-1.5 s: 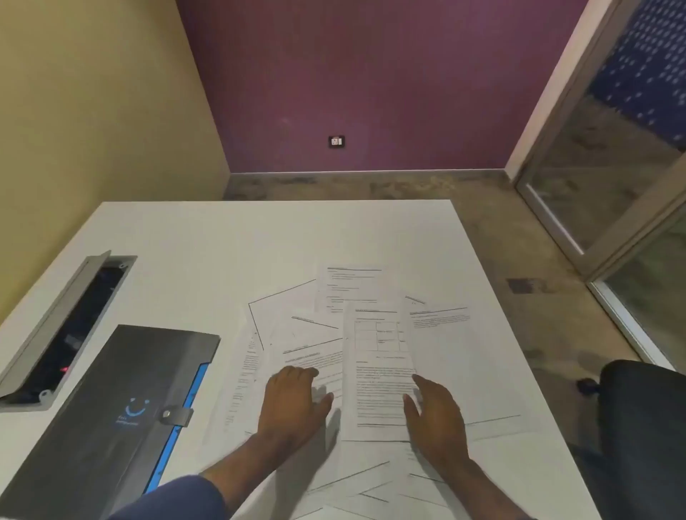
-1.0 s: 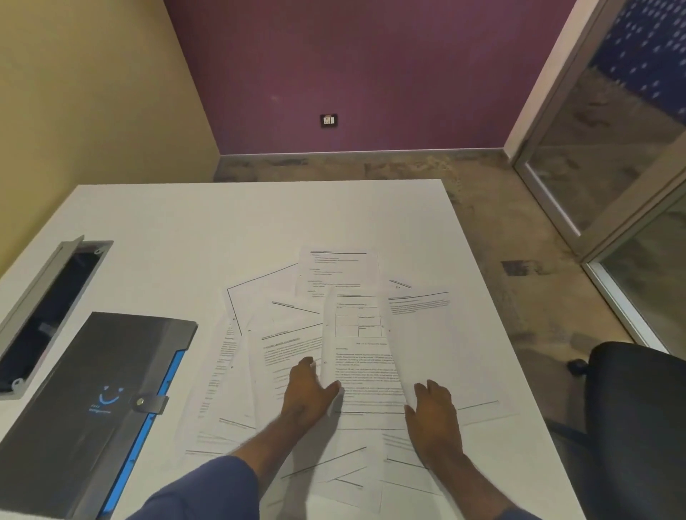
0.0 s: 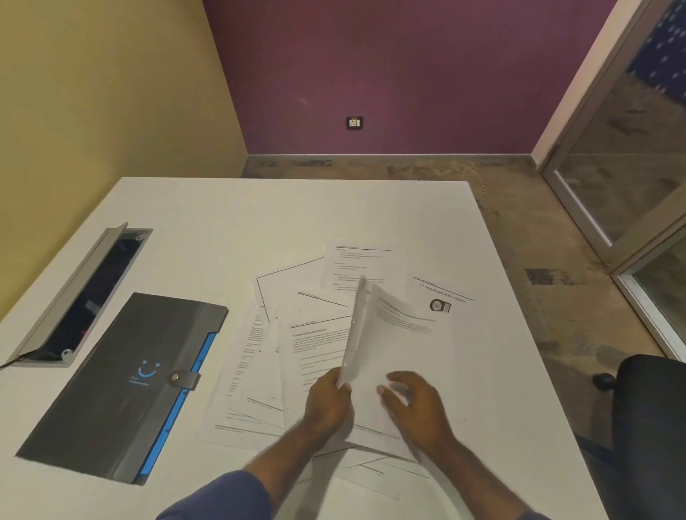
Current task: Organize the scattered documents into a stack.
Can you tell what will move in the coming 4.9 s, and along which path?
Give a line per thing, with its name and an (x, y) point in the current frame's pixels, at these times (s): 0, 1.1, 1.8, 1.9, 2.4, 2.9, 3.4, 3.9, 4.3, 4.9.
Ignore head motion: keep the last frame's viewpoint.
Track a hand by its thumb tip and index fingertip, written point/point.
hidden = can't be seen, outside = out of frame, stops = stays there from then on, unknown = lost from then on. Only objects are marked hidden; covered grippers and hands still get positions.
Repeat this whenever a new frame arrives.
stack of printed papers: (394, 365) (396, 380) (394, 372) (393, 368) (339, 351) (348, 313) (349, 329) (360, 320) (361, 319) (328, 315)
left hand: (344, 383)/(352, 377) (306, 394)/(292, 381) (276, 365)/(265, 343) (273, 355)/(272, 343) (276, 358)/(283, 335) (311, 313)/(306, 299) (317, 321)/(312, 297) (325, 330)/(322, 321) (315, 321)/(314, 335) (289, 323)/(295, 319)
right hand: (378, 389)/(385, 379) (420, 387)/(425, 366) (417, 378)/(422, 360) (413, 372)/(417, 355) (379, 352)/(377, 331) (377, 326)/(383, 307) (379, 328)/(383, 303) (380, 342)/(388, 327) (385, 346)/(389, 332) (366, 343)/(368, 327)

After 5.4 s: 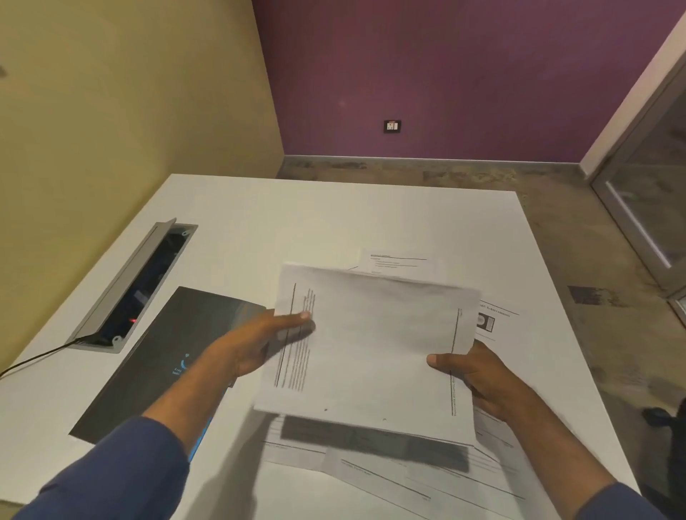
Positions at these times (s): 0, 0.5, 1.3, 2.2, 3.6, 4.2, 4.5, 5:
stack of printed papers: (373, 352) (375, 326) (401, 340) (405, 335) (398, 322) (403, 310) (374, 313) (372, 337)
left hand: (309, 315)/(309, 315) (330, 345)/(325, 339) (353, 350)/(328, 357) (369, 336)/(370, 336) (323, 346)/(300, 332) (289, 324)/(294, 299) (313, 341)/(316, 312) (332, 327)/(336, 326)
right hand: (429, 360)/(423, 336) (417, 364)/(418, 358) (424, 379)/(425, 365) (440, 362)/(433, 356) (435, 346)/(432, 334) (442, 347)/(440, 334) (421, 345)/(418, 330) (423, 372)/(413, 335)

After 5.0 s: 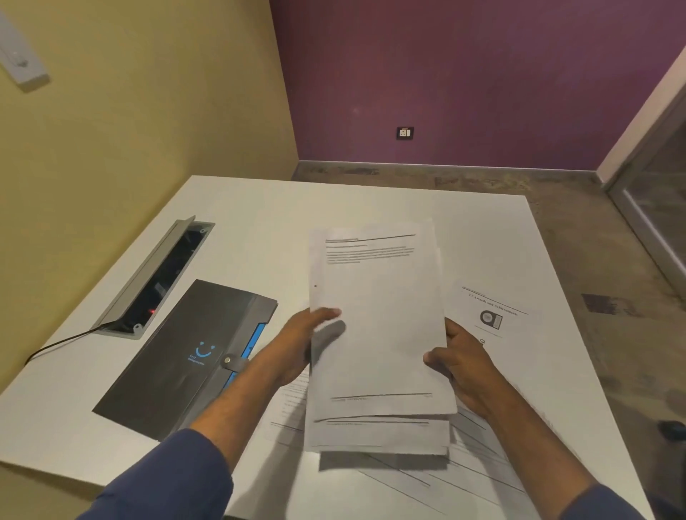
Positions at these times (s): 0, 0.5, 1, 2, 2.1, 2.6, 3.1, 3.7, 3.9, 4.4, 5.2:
stack of printed papers: (377, 327) (395, 331) (394, 351) (440, 359) (446, 360) (455, 365) (437, 373) (441, 371) (458, 367) (421, 351) (404, 358)
left hand: (339, 316)/(343, 316) (362, 326)/(358, 302) (364, 339)/(361, 322) (354, 379)/(340, 367) (364, 370)/(348, 356) (386, 355)/(382, 364) (310, 356)/(310, 340) (384, 366)/(368, 345) (375, 361)/(380, 360) (355, 362)/(363, 347) (310, 358)/(301, 354)
right hand: (426, 362)/(417, 327) (430, 336)/(440, 319) (429, 354)/(433, 342) (474, 379)/(477, 367) (481, 379)/(484, 370) (495, 392)/(497, 381) (478, 397)/(473, 387) (477, 397)/(477, 386) (493, 391)/(495, 381) (454, 365)/(452, 355) (444, 382)/(438, 363)

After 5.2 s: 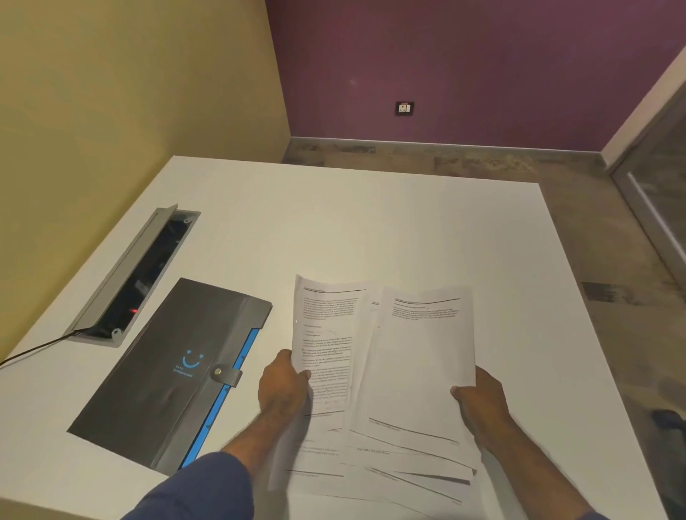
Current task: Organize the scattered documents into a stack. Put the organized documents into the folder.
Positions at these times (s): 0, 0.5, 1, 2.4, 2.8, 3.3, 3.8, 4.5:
stack of printed papers: (413, 370) (418, 352) (389, 355) (403, 334) (399, 356) (397, 345) (410, 353) (406, 362)
sheet titled SWOT: hidden hidden outside outside outside outside outside (550, 497)
left hand: (309, 369)/(299, 363) (282, 340)/(288, 318) (310, 365)/(319, 348) (362, 372)/(355, 331) (363, 359)/(360, 341) (354, 334)/(354, 338) (365, 338)/(365, 344) (365, 342)/(362, 359)
right hand: (456, 397)/(450, 377) (454, 381)/(455, 357) (429, 376)/(425, 357) (431, 361)/(443, 344) (430, 363)/(434, 350) (497, 413)/(531, 400) (507, 445)/(522, 429) (487, 405)/(494, 415)

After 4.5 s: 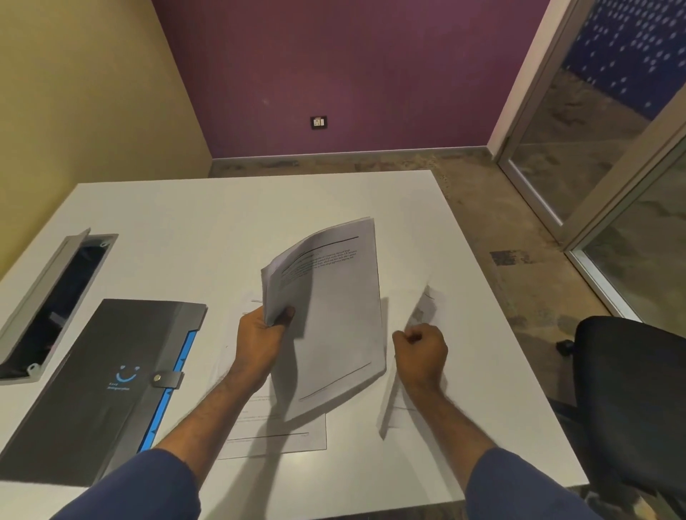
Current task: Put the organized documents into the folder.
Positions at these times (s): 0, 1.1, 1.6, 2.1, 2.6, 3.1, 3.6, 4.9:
stack of printed papers: (327, 316) (327, 311) (303, 306) (342, 320) (337, 318) (319, 323) (311, 305) (321, 305)
sheet titled SWOT: (413, 354) (306, 306) (278, 297) (323, 302) (317, 296) (295, 285) (279, 270) (304, 290)
printed text sheet: (266, 405) (266, 405) (266, 405) (262, 371) (259, 355) (268, 385) hidden hidden
left hand: (290, 307)/(289, 321) (291, 288)/(299, 294) (257, 277)/(270, 278) (250, 380)/(217, 364) (241, 355)/(239, 350) (279, 325)/(282, 306) (282, 310)/(282, 300) (289, 306)/(281, 287)
right hand: (400, 340)/(405, 345) (331, 308)/(328, 288) (345, 325)/(341, 308) (368, 335)/(367, 319) (363, 336)/(360, 322) (350, 324)/(346, 308) (344, 312)/(351, 275) (353, 308)/(352, 300)

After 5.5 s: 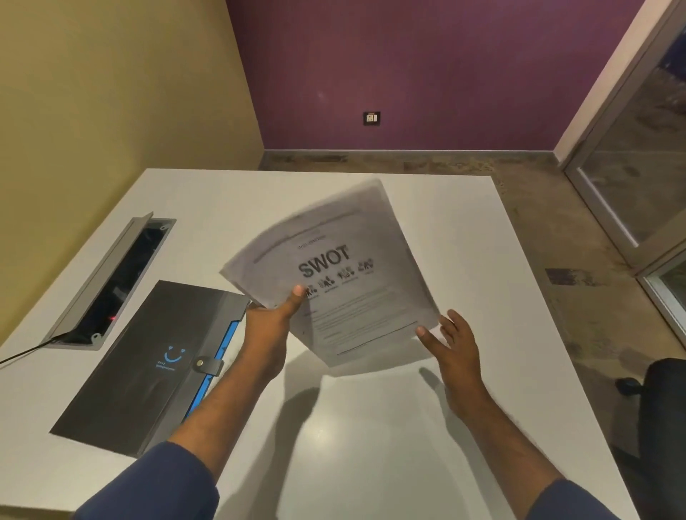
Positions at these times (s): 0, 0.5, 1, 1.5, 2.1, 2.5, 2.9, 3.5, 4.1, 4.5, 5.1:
stack of printed papers: (341, 281) (346, 316) (363, 334) (366, 309) (367, 306) (365, 316) (365, 311) (366, 327) (354, 341) (331, 344) (289, 318)
sheet titled SWOT: (341, 281) (346, 316) (363, 334) (366, 309) (367, 306) (365, 316) (365, 311) (366, 327) (354, 341) (331, 344) (289, 318)
left hand: (303, 287)/(297, 275) (312, 318)/(317, 319) (275, 299)/(285, 304) (309, 310)/(312, 300) (322, 339)/(318, 323) (321, 350)/(320, 344) (320, 348)/(320, 341) (296, 318)/(296, 313) (306, 334)/(302, 345) (302, 360)/(307, 360) (247, 324)/(258, 323)
right hand: (417, 329)/(441, 309) (394, 333)/(395, 317) (418, 333)/(411, 317) (413, 312)/(413, 297) (410, 338)/(407, 339) (411, 357)/(410, 358) (416, 357)/(415, 371) (398, 385)/(393, 369) (364, 398)/(364, 374) (334, 407)/(336, 381) (351, 341)/(333, 343)

